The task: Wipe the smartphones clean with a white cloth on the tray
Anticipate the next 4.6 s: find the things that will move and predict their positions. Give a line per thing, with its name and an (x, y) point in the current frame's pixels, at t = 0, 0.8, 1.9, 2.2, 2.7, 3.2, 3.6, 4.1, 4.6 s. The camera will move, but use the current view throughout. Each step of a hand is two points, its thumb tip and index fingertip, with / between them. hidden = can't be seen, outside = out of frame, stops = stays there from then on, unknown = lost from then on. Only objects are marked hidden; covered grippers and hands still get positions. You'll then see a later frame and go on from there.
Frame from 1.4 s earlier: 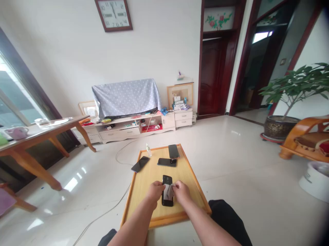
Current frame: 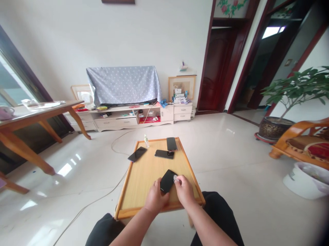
small white cloth: (176, 179) (164, 180) (163, 168) (156, 175) (161, 182) (164, 176) (163, 184) (162, 176) (174, 175)
black smartphone: (168, 181) (163, 182) (161, 181) (160, 181) (161, 181) (161, 181) (161, 180) (161, 181) (166, 179)
left hand: (166, 194)/(163, 178) (160, 194)/(154, 179) (160, 194)/(152, 178) (159, 193)/(152, 178) (159, 193)/(151, 178) (160, 194)/(153, 178) (160, 193)/(153, 178) (161, 192)/(156, 179) (162, 191)/(159, 180)
right hand: (176, 179)/(176, 181) (166, 186)/(163, 185) (163, 176)/(160, 170) (159, 181)/(155, 175) (165, 188)/(160, 188) (166, 173)/(164, 176) (167, 181)/(166, 184) (164, 174)/(164, 177) (177, 174)/(177, 176)

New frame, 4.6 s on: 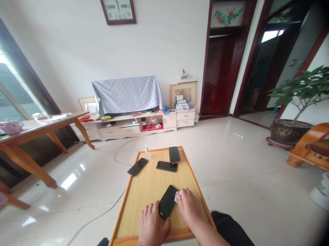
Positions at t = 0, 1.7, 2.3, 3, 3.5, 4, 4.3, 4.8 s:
small white cloth: (177, 197) (179, 191) (190, 176) (193, 174) (196, 172) (196, 172) (195, 172) (194, 174)
black smartphone: (168, 202) (170, 184) (169, 158) (175, 151) stops
black smartphone with white back label: (167, 166) (167, 166) (167, 166) (167, 166) (167, 166) (167, 166) (168, 168) (167, 183)
left hand: (164, 219)/(160, 203) (177, 191)/(176, 195) (179, 158)/(177, 162) (185, 153)/(180, 153) (187, 153)/(179, 153) (170, 163)/(171, 156) (170, 167)/(173, 159) (169, 187)/(170, 176)
right hand: (180, 195)/(180, 198) (181, 190)/(182, 191) (192, 173)/(193, 178) unknown

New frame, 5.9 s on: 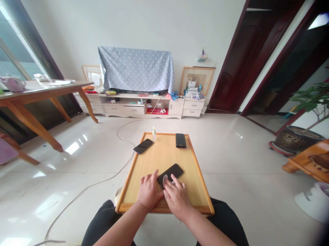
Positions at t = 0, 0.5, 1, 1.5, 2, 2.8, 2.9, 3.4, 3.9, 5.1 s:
small white cloth: (166, 180) (176, 167) (172, 167) (159, 173) (174, 168) (180, 166) (179, 166) (179, 162) (176, 168) (177, 159)
left hand: (162, 189)/(159, 171) (161, 190)/(157, 171) (160, 189)/(156, 170) (160, 188)/(156, 169) (162, 189)/(159, 172) (162, 189)/(160, 173) (163, 189)/(160, 172) (163, 188)/(160, 172) (164, 188)/(162, 174) (159, 181)/(160, 178)
right hand: (167, 189)/(163, 181) (171, 178)/(170, 171) (168, 177)/(166, 171) (162, 177)/(159, 171) (172, 181)/(169, 173) (176, 178)/(173, 171) (175, 176)/(173, 170) (174, 172)/(174, 165) (176, 181)/(173, 171) (182, 166)/(177, 162)

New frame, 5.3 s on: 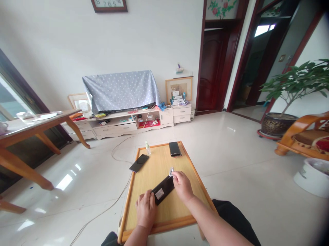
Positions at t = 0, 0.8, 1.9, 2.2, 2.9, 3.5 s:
small white cloth: (172, 172) (165, 180) (166, 173) (156, 189) (172, 177) (171, 180)
left hand: (152, 194)/(154, 193) (161, 202)/(157, 189) (161, 203)/(154, 187) (160, 203)/(154, 187) (161, 204)/(156, 189) (158, 206)/(159, 196)
right hand: (176, 177)/(171, 173) (164, 193)/(161, 187) (163, 184)/(161, 178) (161, 197)/(157, 189) (172, 188)/(170, 182) (173, 189)/(170, 183)

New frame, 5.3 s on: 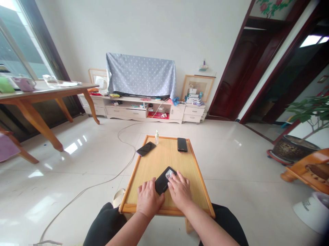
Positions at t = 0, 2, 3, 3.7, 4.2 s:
small white cloth: (170, 176) (166, 174) (164, 171) (173, 174) (168, 180)
right hand: (169, 185)/(166, 179) (164, 182)/(161, 175) (164, 177)/(162, 171) (172, 181)/(170, 174) (171, 183)/(165, 181)

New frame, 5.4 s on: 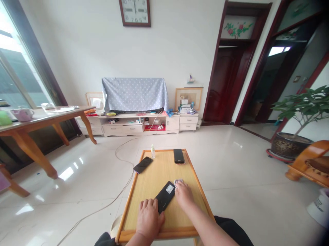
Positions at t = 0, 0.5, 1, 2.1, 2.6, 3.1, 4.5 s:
small white cloth: (178, 182) (177, 194) (182, 191) (182, 175) (175, 208) (195, 201) (195, 181)
black smartphone with white back label: (164, 197) (166, 196) (172, 199) (171, 198) (166, 188) (180, 177) (183, 151)
right hand: (177, 190)/(173, 186) (178, 185)/(177, 187) (182, 179)/(181, 186) (181, 192)/(176, 177) (181, 209)/(175, 206) (201, 195)/(197, 195) (199, 176)/(197, 178)

